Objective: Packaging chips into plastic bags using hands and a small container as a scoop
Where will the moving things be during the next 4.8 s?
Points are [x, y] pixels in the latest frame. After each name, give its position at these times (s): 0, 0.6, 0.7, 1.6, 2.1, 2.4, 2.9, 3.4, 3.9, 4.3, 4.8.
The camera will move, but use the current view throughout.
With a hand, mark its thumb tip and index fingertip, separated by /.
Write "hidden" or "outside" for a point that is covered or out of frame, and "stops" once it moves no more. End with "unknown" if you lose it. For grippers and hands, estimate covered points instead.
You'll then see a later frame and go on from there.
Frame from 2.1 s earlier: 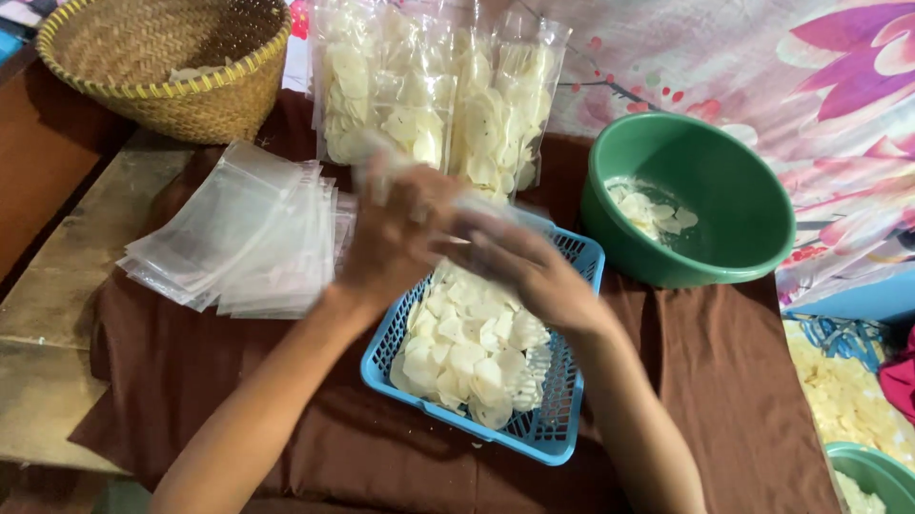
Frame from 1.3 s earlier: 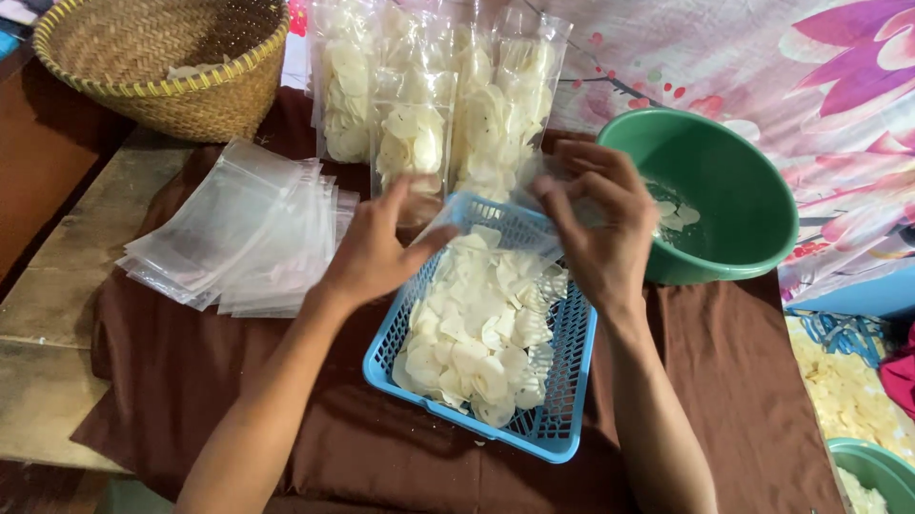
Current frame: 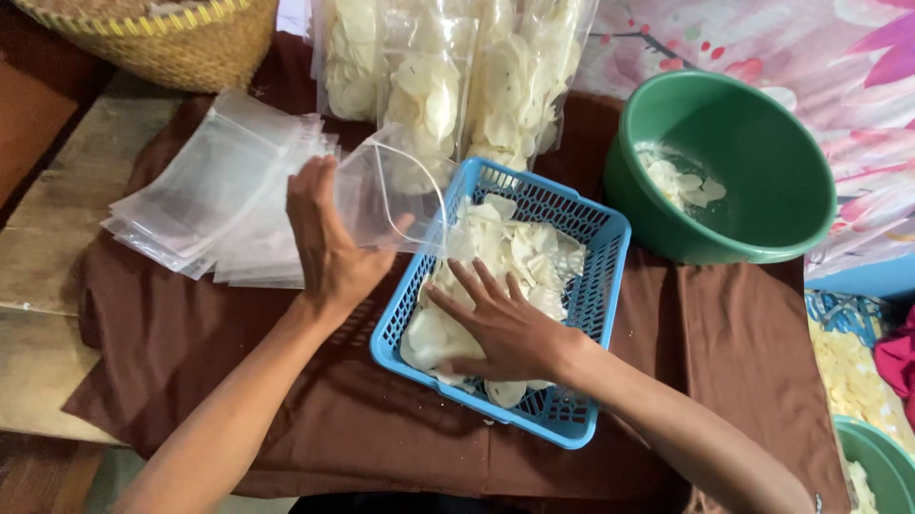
clear plastic zip bag: [389, 197] [405, 238] [401, 232] [419, 223] [418, 225] [419, 222] [425, 219] [418, 218] [420, 217] [428, 219] [429, 220]
small white chips: hidden hidden hidden [500, 215] [507, 171] [495, 187] [391, 259] [383, 261] stops
left hand: [420, 213]/[338, 159] [437, 271]/[370, 195] [433, 270]/[359, 187] [428, 249]/[382, 184] [437, 254]/[394, 186] [440, 255]/[392, 187] [441, 254]/[396, 182] [433, 251]/[384, 183] [432, 251]/[388, 184] stops
right hand: [443, 371]/[426, 279] [483, 272]/[489, 231] [490, 276]/[488, 248] [522, 212]/[514, 198] [528, 182]/[529, 173] [511, 190]/[521, 174] [480, 233]/[480, 235] [517, 329]/[494, 238] [501, 268]/[503, 230] [511, 249]/[502, 231] [511, 243]/[501, 224]

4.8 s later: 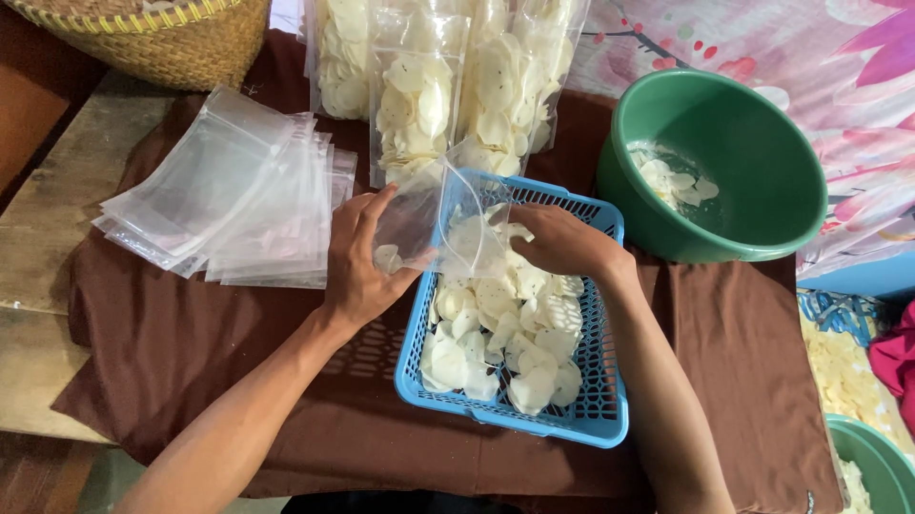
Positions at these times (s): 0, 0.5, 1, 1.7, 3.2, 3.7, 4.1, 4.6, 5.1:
pinch of round white chips: hidden [525, 235] [557, 197] hidden [398, 240] [395, 236] [396, 238] [395, 242] [398, 246]
pair of large white chips: hidden hidden hidden hidden hidden hidden hidden [553, 159] [504, 180]
left hand: [437, 253]/[397, 190] [436, 252]/[397, 191] [437, 254]/[402, 192] [440, 256]/[404, 193] [430, 240]/[382, 178] [427, 237]/[378, 176] [427, 239]/[378, 179] [429, 241]/[382, 181] [433, 242]/[384, 184]
right hand: [512, 245]/[502, 227] [515, 248]/[502, 230] [551, 192]/[548, 187] [508, 233]/[522, 149] [504, 253]/[506, 232] [520, 263]/[513, 223] [523, 249]/[520, 232] [568, 170]/[569, 160] [518, 195]/[520, 190]

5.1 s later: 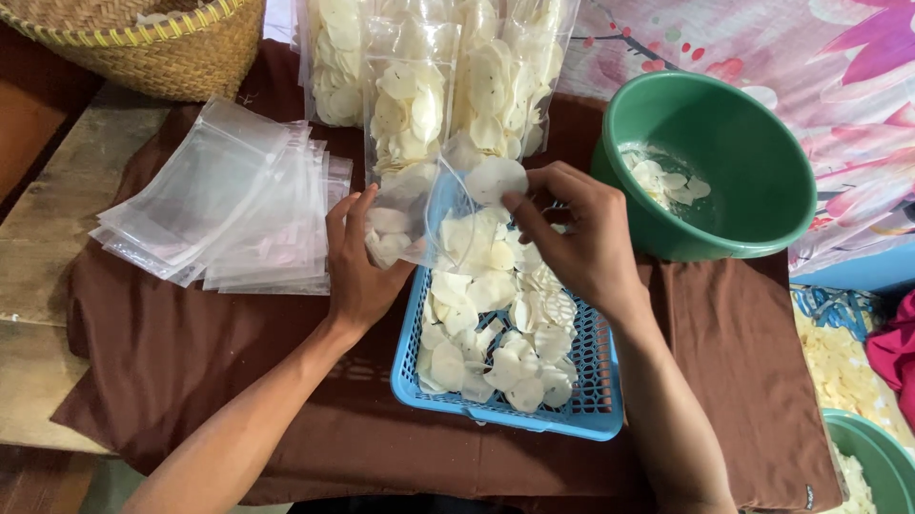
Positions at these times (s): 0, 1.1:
pair of large white chips: [495, 181] [394, 239]
right hand: [509, 196]/[511, 191] [491, 288]/[469, 239]

